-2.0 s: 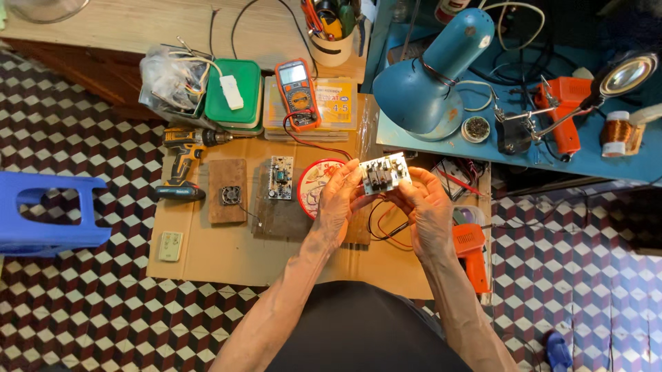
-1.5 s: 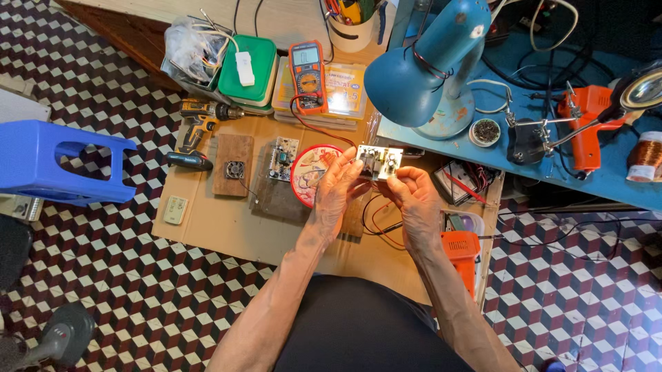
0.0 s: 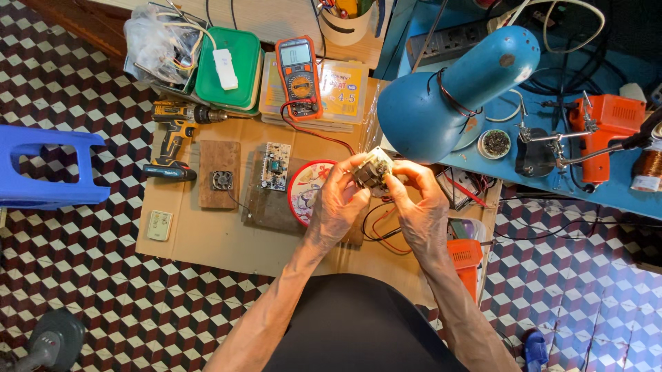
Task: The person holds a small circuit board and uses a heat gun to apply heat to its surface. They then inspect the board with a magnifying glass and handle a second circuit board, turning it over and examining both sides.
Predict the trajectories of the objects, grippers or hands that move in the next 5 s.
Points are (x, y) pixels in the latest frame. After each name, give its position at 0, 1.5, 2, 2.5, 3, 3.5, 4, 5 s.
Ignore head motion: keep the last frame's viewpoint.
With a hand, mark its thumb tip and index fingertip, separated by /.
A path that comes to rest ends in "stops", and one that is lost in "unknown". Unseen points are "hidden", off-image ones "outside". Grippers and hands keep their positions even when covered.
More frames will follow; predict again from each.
small circuit board with green underside: (373, 169) (378, 177) (380, 168) (379, 170) (368, 170) (361, 178) (376, 177) (398, 173)
left hand: (368, 191)/(366, 159) (360, 194)/(359, 161) (364, 166)/(373, 153) (364, 169)/(369, 153) (353, 166)/(367, 152) (342, 165)/(369, 162) (352, 170)/(366, 172) (394, 185)/(393, 163)
right hand: (390, 178)/(395, 168) (387, 183)/(395, 168) (378, 192)/(386, 166) (377, 194)/(384, 172) (364, 202)/(379, 170) (352, 210)/(378, 151) (373, 204)/(391, 146) (389, 189)/(418, 155)

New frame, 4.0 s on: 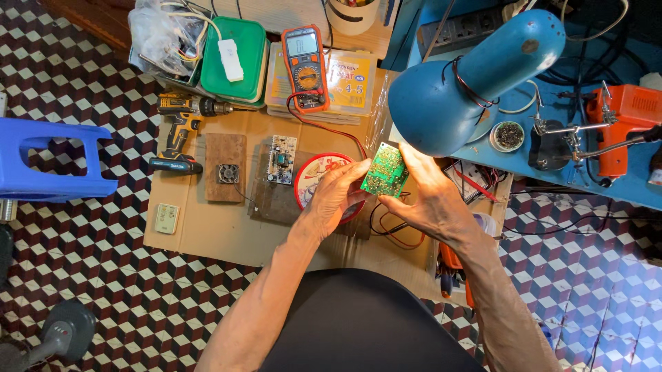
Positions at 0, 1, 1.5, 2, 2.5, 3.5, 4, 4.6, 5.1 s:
small circuit board with green underside: (386, 172) (409, 169) (404, 170) (405, 168) (401, 168) (402, 165) (401, 164) (401, 163) (407, 173)
left hand: (361, 164)/(375, 166) (405, 181)/(404, 159) (403, 180)/(402, 159) (401, 180)/(399, 159) (400, 179)/(394, 161) (386, 168)/(385, 153) (380, 162)/(387, 154) (381, 162)/(389, 154) (398, 184)/(394, 164)
right hand: (383, 200)/(403, 140) (399, 185)/(430, 150) (397, 186)/(425, 148) (395, 185)/(429, 144) (391, 187)/(416, 145) (384, 195)/(410, 151) (383, 196)/(417, 144) (384, 196)/(413, 148) (397, 191)/(438, 154)

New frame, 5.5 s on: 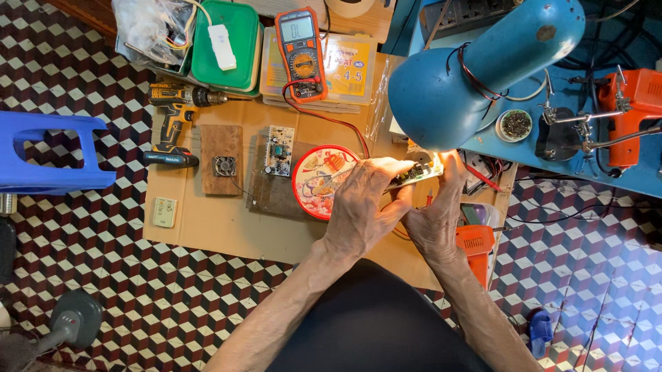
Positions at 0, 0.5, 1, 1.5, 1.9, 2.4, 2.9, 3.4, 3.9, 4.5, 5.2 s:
small circuit board with green underside: (416, 172) (353, 171) (329, 174) (334, 175) (347, 180) (338, 182) (346, 176) stops
orange soldering gun: (476, 244) (476, 244) (463, 248) (478, 262) (572, 217) (553, 189) (541, 192) (457, 235) (358, 249) (332, 246) (344, 246)
left hand: (408, 187)/(404, 164) (341, 172)/(343, 163) (315, 176)/(325, 171) (319, 181)/(332, 169) (331, 187)/(341, 173) (322, 187)/(332, 177) (333, 182)/(344, 170) (329, 184)/(338, 169) stops
right hand: (392, 188)/(446, 151) (454, 227)/(486, 208) (472, 263)/(498, 255) (477, 273)/(499, 272) (509, 198)/(543, 195) (500, 193)/(533, 187) (502, 196)/(556, 195) (454, 226)/(460, 223) (369, 244)/(377, 239) (356, 236)/(368, 229) (363, 238)/(375, 232)

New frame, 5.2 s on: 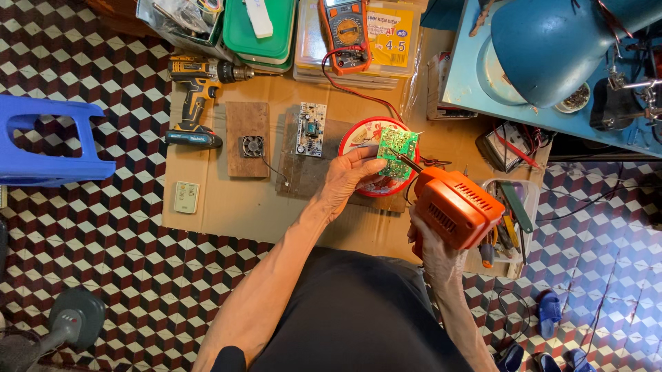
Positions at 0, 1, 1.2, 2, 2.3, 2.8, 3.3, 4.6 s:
left hand: (379, 163)/(382, 150) (379, 162)/(384, 149) (379, 163)/(384, 148) (382, 166)/(383, 148) (384, 166)/(385, 149) (383, 167)/(382, 149) (383, 167)/(380, 149) (394, 165)/(393, 150)
right hand: (415, 215)/(424, 209) (414, 215)/(426, 202) (412, 214)/(426, 200) (415, 215)/(424, 202) (414, 215)/(418, 209) (415, 220)/(420, 211) (413, 219)/(417, 214) (428, 215)/(431, 206)

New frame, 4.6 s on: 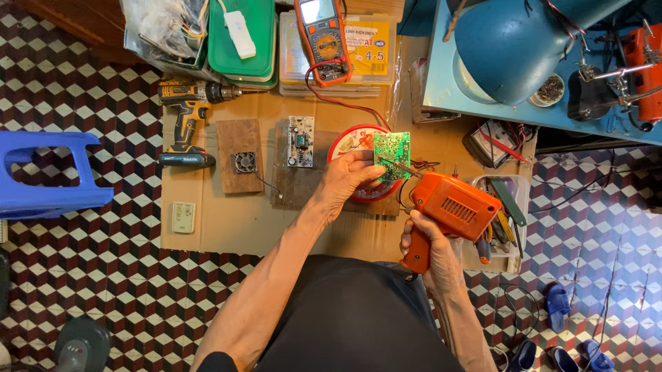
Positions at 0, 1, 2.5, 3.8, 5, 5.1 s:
small circuit board with green underside: (392, 156) (403, 166) (426, 121) stops
orange soldering gun: (451, 210) (559, 199) (487, 179) (481, 173) stops
left hand: (380, 169)/(378, 155) (389, 176)/(394, 161) (413, 125)/(412, 120) (413, 132)/(408, 124) stops
right hand: (416, 216)/(419, 206) (512, 186)/(503, 192) (447, 183)/(447, 182) (442, 176)/(444, 174) stops

